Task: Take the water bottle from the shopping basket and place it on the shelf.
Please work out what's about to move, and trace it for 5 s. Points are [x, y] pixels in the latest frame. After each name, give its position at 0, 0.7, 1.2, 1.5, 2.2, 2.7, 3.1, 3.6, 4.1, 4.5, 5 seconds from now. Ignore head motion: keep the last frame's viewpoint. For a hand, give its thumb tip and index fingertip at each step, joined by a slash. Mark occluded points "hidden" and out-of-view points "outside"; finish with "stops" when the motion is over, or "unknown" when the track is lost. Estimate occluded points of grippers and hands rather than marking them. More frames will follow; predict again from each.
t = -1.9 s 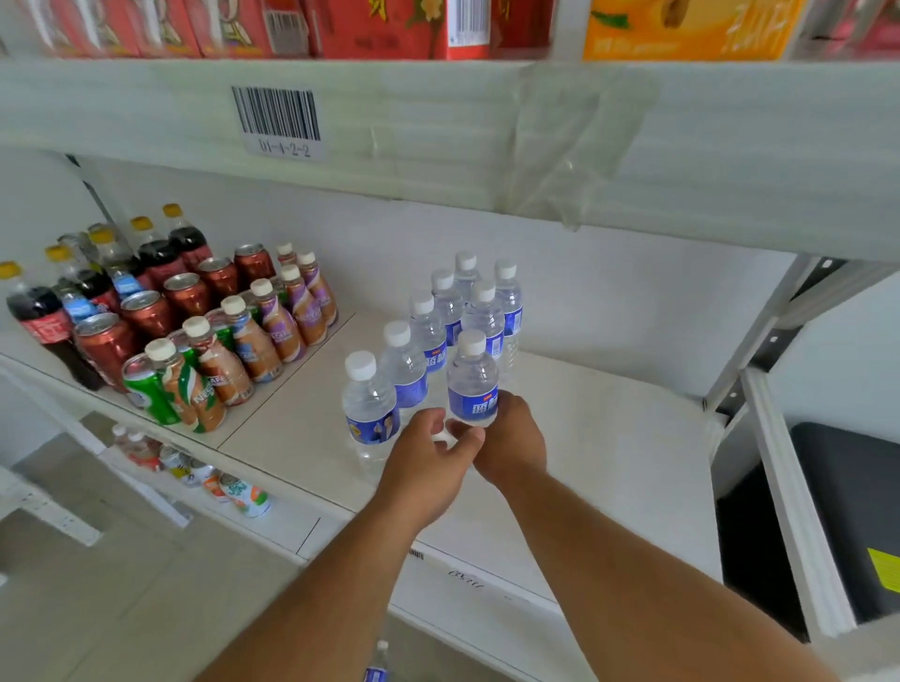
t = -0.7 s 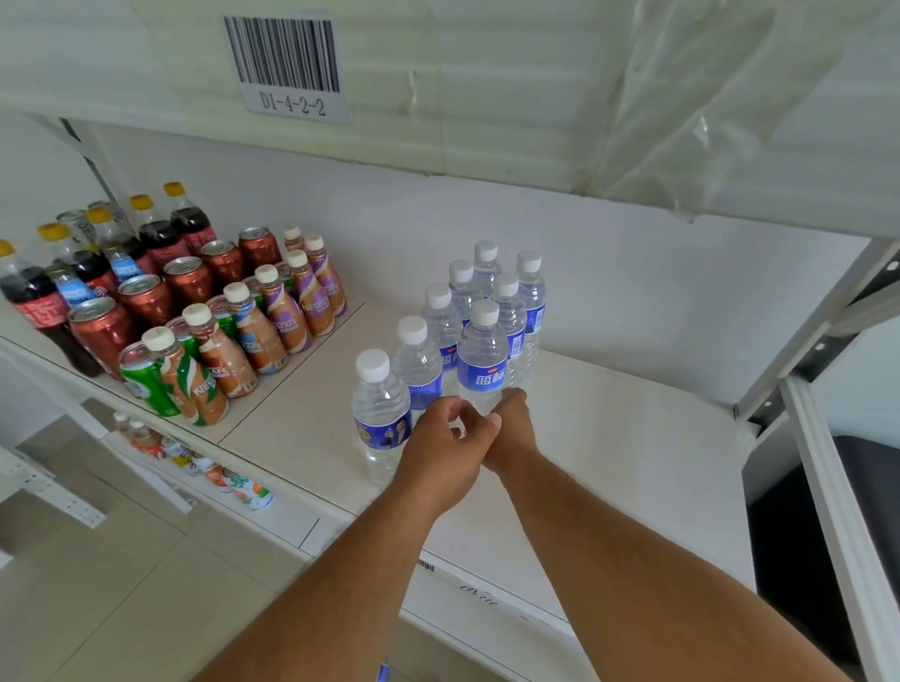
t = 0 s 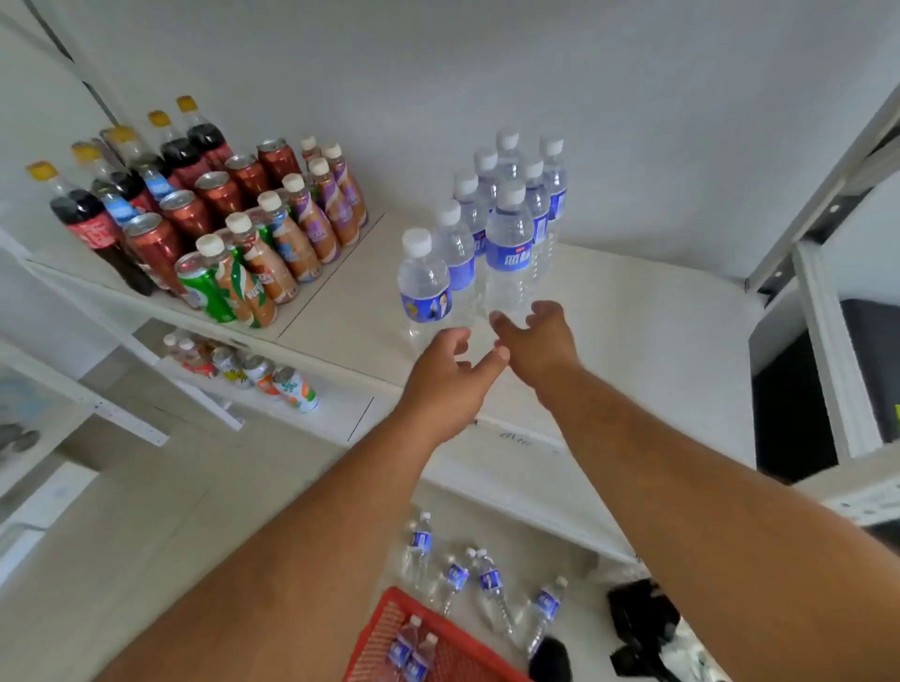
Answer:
clear water bottle with blue label: [419, 661] [419, 661] [419, 661] [419, 661] [419, 661] [419, 661] [416, 677] outside [412, 659] [445, 605] [448, 583]
left hand: [504, 341]/[472, 324] outside/[338, 644] outside outside outside outside outside outside outside/[406, 676] outside/[408, 587] [431, 657]/[393, 535]
right hand: [489, 311]/[532, 306] outside/[461, 675] outside outside outside outside outside outside [380, 677]/[415, 665] [403, 646]/[445, 603] [392, 630]/[447, 565]

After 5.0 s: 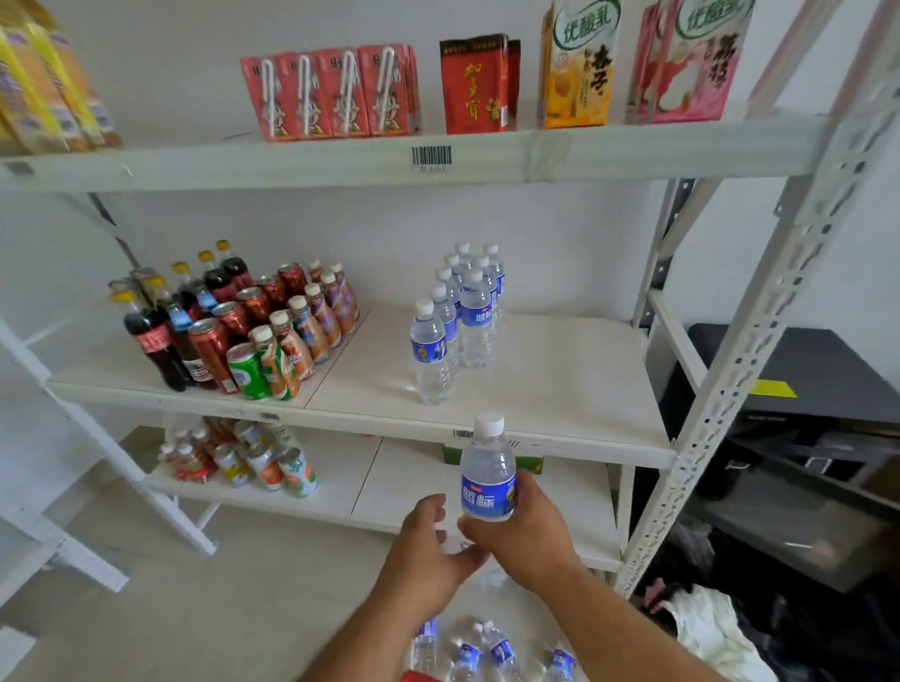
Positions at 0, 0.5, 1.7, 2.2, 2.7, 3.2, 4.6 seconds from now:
clear water bottle with blue label: [488, 498] [485, 448] [474, 379] [467, 361] [460, 356] [470, 361] [470, 361]
left hand: [488, 540]/[442, 487] [483, 490]/[448, 444] [504, 387]/[475, 364] [496, 373]/[464, 356] [491, 376]/[464, 358] [486, 385]/[460, 365] outside
right hand: [460, 525]/[485, 483] [453, 476]/[479, 437] [473, 380]/[486, 362] [467, 360]/[484, 344] [465, 357]/[483, 341] [461, 364]/[482, 346] outside

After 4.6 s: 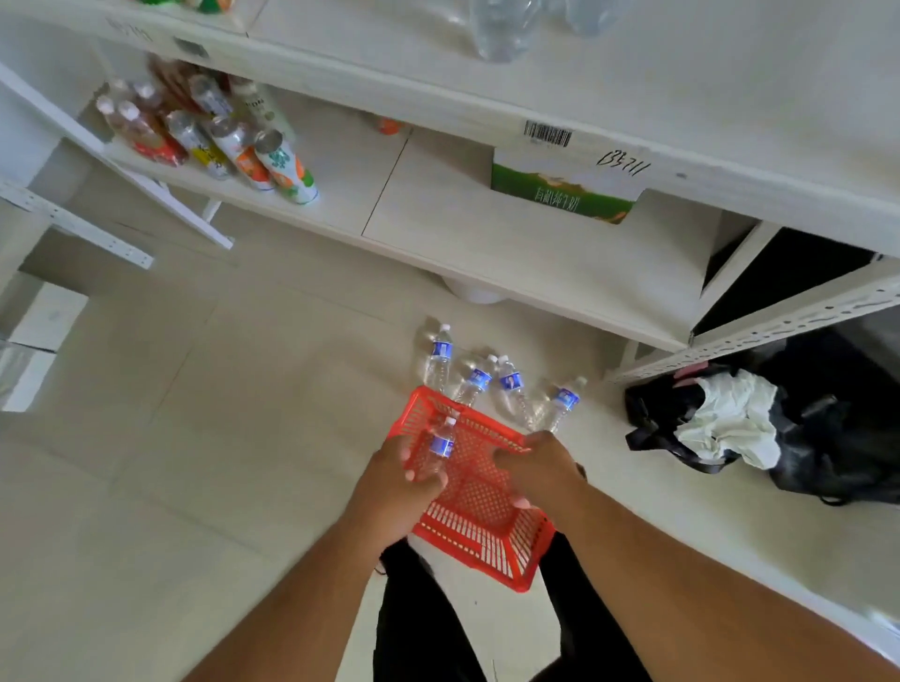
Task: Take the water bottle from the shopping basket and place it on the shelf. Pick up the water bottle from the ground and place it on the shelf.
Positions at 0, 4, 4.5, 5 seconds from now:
clear water bottle with blue label: [439, 449] outside outside outside
right hand: [497, 456]/[515, 458] outside outside outside

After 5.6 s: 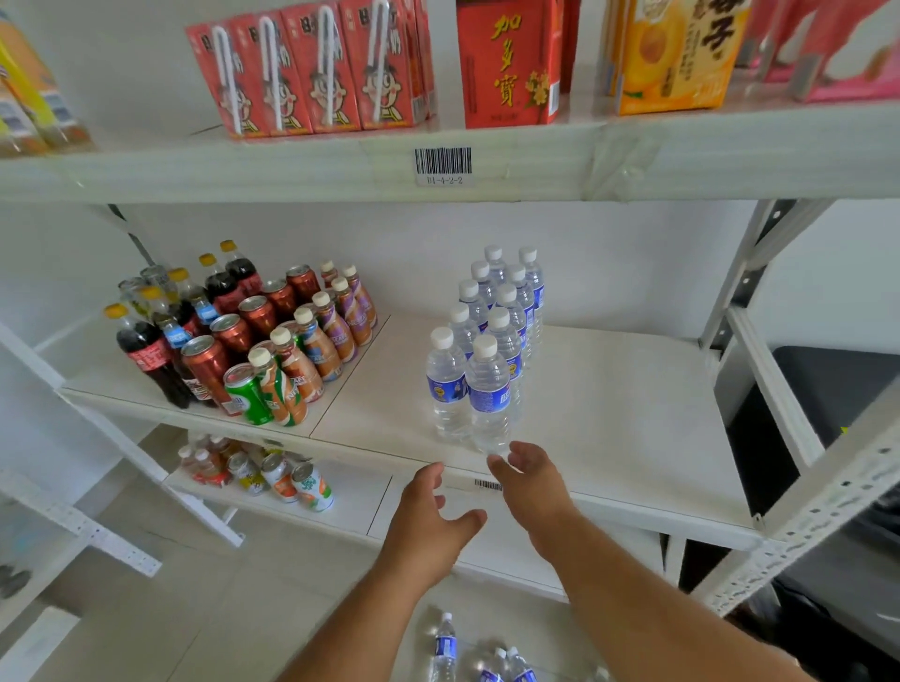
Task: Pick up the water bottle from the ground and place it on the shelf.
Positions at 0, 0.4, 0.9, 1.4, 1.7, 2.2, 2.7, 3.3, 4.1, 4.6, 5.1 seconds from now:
clear water bottle with blue label: outside outside outside outside outside outside outside outside [591, 545] [592, 360] [581, 348]
left hand: [482, 507]/[440, 457] [466, 613]/[431, 544] outside/[467, 667] outside outside outside outside outside/[504, 680] [559, 602]/[507, 521] [597, 407]/[546, 370] [585, 375]/[543, 349]
right hand: [492, 454]/[510, 444] [514, 606]/[535, 600] outside outside outside outside outside outside [563, 582]/[579, 552] [572, 378]/[592, 369] [564, 369]/[581, 354]

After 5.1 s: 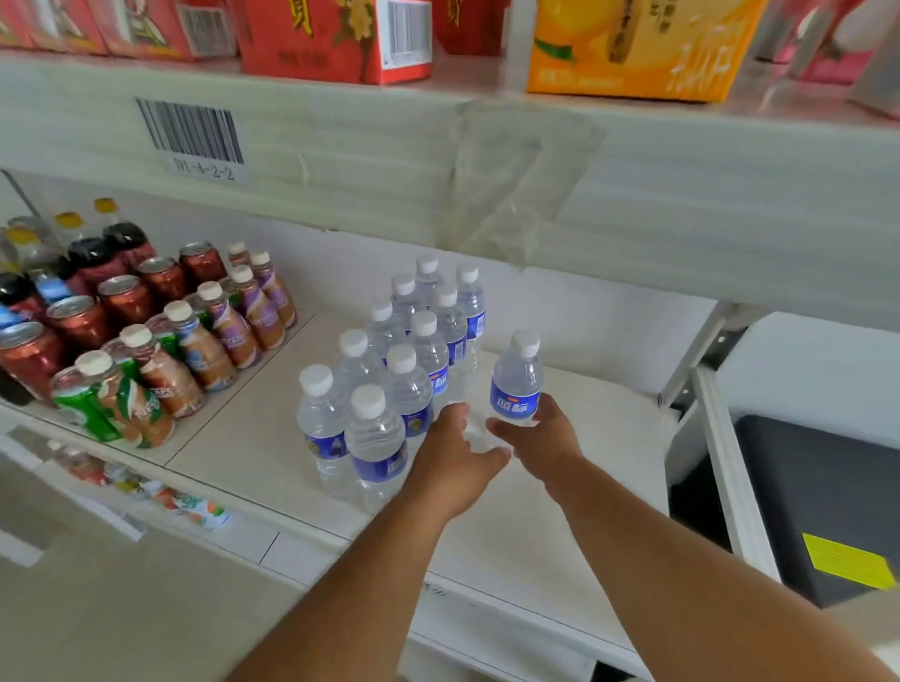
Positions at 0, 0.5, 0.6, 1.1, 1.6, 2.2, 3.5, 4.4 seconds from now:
clear water bottle with blue label: [515, 398] [504, 371] [503, 362] [504, 336] stops
left hand: [507, 444]/[465, 397] [510, 423]/[472, 390] [509, 411]/[471, 379] [508, 399]/[473, 369] [498, 473]/[461, 414] outside outside outside
right hand: [489, 423]/[516, 403] [481, 405]/[509, 390] [480, 394]/[503, 382] [486, 368]/[500, 360] [494, 396]/[527, 386] outside outside outside

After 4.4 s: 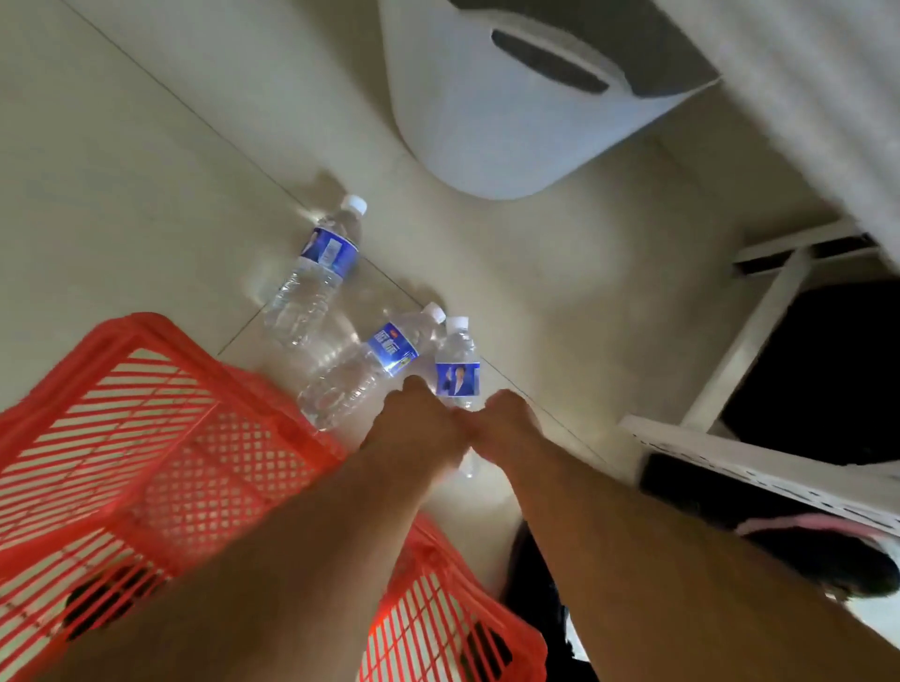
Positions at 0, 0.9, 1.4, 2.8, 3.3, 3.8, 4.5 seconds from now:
clear water bottle with blue label: [458, 394] outside hidden hidden hidden hidden hidden
right hand: [442, 402]/[474, 421] outside/[683, 673] unknown

